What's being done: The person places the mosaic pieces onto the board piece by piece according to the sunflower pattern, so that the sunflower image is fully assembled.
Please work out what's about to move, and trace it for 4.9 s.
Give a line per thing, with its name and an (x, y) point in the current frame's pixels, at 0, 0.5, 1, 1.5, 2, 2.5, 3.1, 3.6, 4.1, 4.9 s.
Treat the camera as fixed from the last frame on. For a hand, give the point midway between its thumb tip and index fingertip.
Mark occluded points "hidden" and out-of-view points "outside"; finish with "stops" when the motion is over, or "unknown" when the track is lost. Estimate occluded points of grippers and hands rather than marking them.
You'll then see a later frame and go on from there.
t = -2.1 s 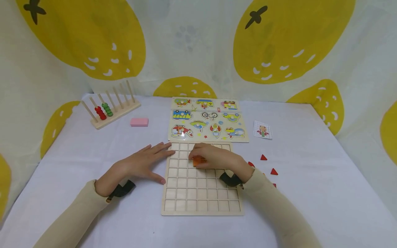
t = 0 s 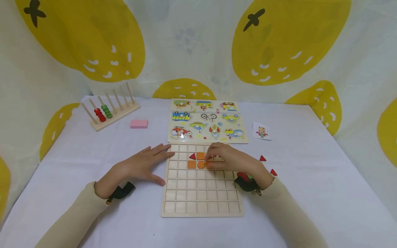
orange square tile: (262, 179) (262, 179) (262, 179) (261, 178) (259, 175) (258, 173) (240, 172) (219, 174) (206, 175) (201, 173)
right hand: (211, 166) (229, 168) (250, 172) (262, 178) (261, 177) (259, 175) (241, 176) (220, 179) (210, 179) (204, 178)

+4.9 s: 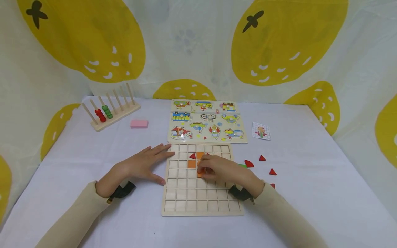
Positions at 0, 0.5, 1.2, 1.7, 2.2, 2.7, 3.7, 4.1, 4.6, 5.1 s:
red triangle tile: (262, 158) (262, 158) (262, 158) (262, 158) (262, 158) (259, 159) (245, 163) (229, 168) (215, 173) (213, 172)
right hand: (204, 177) (219, 172) (246, 165) (259, 161) (262, 162) (261, 162) (247, 168) (232, 172) (218, 180) (217, 177)

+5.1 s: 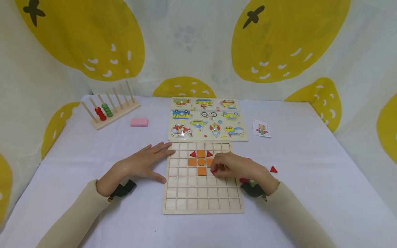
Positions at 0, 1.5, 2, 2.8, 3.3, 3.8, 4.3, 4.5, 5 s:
red triangle tile: (274, 169) (274, 169) (274, 169) (274, 169) (271, 168) (262, 162) (260, 161) (260, 162) (250, 161)
right hand: (217, 175) (229, 169) (250, 165) (273, 168) (270, 170) (264, 165) (262, 165) (261, 165) (252, 165)

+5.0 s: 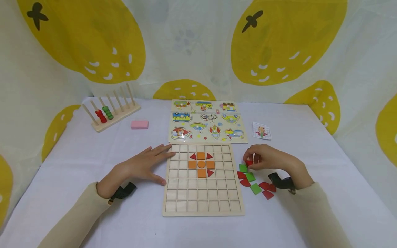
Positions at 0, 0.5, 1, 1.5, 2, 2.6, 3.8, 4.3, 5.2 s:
red triangle tile: (249, 163) (227, 164) (204, 168) (194, 171) stops
green square tile: (243, 168) hidden hidden hidden hidden hidden (244, 167) (243, 165) (232, 172)
right hand: (251, 167) (228, 169) (205, 175) (195, 177) (195, 176) (211, 174) (246, 169) (246, 167) (234, 176)

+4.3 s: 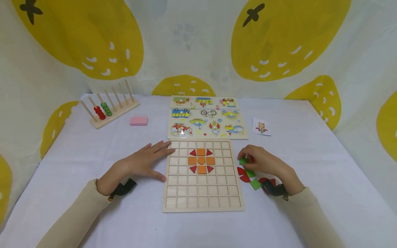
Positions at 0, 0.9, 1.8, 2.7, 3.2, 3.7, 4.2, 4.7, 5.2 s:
green square tile: (243, 161) (232, 168) (209, 181) (202, 180) stops
right hand: (246, 164) (234, 173) (211, 186) (209, 185) (223, 178) (240, 174) (244, 171) stops

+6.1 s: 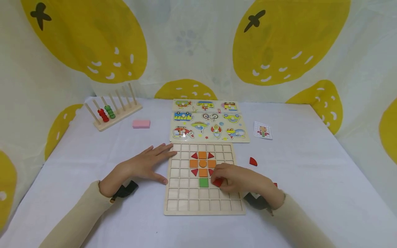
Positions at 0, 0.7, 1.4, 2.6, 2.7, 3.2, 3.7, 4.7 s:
red quarter-circle tile: (253, 162) (253, 162) (253, 162) (253, 162) (252, 161) (252, 160) (246, 163) (226, 182)
right hand: (221, 187) (216, 188) (225, 182) (254, 163) (254, 163) (254, 163) (248, 168) (228, 186)

